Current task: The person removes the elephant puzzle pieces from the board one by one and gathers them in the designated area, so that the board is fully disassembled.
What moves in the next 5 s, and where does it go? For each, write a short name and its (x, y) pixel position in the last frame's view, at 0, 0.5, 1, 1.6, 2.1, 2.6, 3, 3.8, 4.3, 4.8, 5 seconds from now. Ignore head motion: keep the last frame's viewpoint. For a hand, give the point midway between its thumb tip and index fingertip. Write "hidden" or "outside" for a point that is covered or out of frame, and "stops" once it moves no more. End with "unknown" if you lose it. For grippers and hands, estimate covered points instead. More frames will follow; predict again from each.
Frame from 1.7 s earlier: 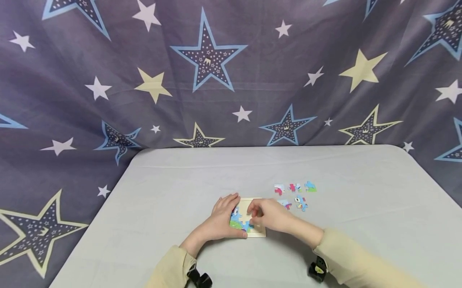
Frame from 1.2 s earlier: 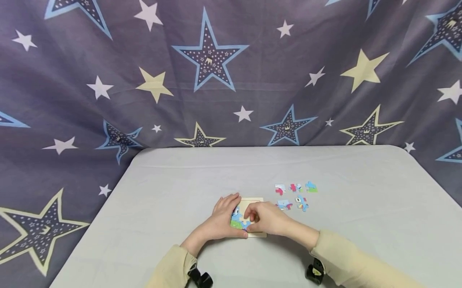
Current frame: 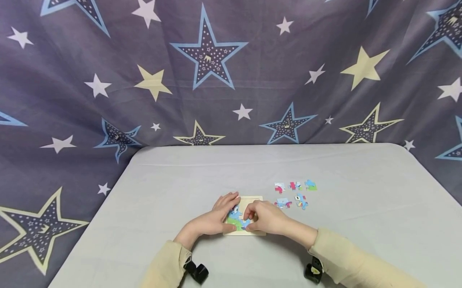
blue and green puzzle piece: (245, 225) (244, 224) (246, 220) (251, 218) (260, 213) (273, 210) (280, 208) (293, 206) (300, 207) (305, 205) (308, 204)
right hand: (242, 224) (241, 224) (243, 220) (248, 217) (258, 213) (270, 208) (277, 207) (290, 204) (297, 203) (302, 201) (304, 201)

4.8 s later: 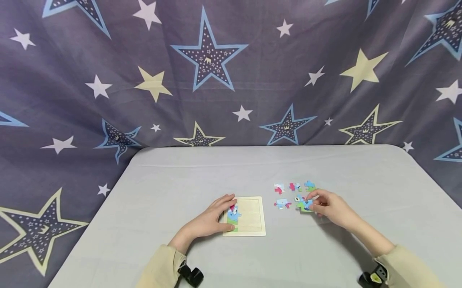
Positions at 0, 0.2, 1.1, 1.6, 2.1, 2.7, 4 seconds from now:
blue and green puzzle piece: (305, 206) (308, 205) (317, 200) stops
right hand: (302, 202) (304, 201) (314, 197) (314, 198) (314, 198) (313, 199) (292, 197)

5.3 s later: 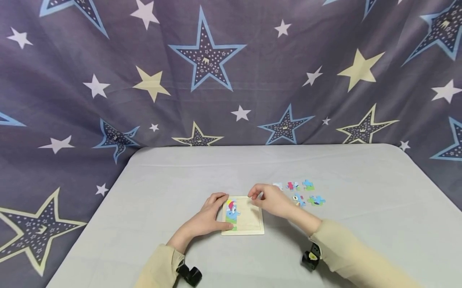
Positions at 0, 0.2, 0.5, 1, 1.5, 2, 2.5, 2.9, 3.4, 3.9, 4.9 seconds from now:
right hand: (246, 199) (241, 200) (235, 202) (232, 205) (231, 202) (231, 202) (230, 201) stops

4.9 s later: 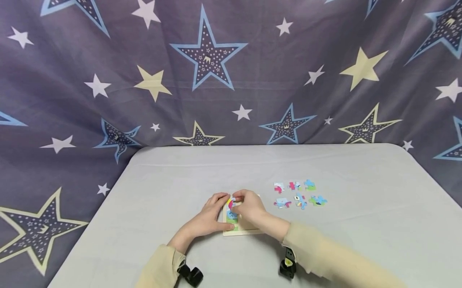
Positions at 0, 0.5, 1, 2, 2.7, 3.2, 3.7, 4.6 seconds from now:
yellow and pink puzzle piece: (231, 203) (231, 204) (231, 203) (235, 204) (255, 213) (272, 215) (282, 217) (287, 219)
right hand: (228, 202) (228, 203) (228, 203) (233, 202) (253, 209) (270, 211) (279, 213) (284, 214)

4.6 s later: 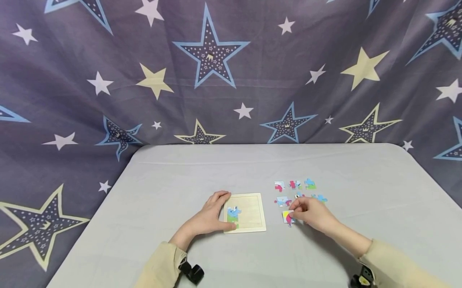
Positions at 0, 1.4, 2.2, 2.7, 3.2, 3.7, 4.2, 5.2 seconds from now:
right hand: (285, 213) (285, 213) (284, 212) (271, 207) (250, 206) (239, 208) (234, 210) (233, 211)

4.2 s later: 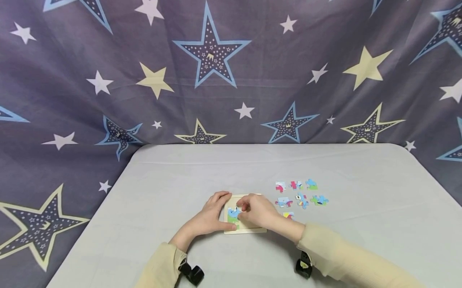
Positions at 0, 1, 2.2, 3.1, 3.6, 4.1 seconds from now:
blue puzzle piece with an eye: (234, 213) (235, 212) (242, 209) (275, 209) (291, 208) (301, 213)
right hand: (234, 211) (233, 212) (242, 206) (273, 206) (289, 206) (299, 209)

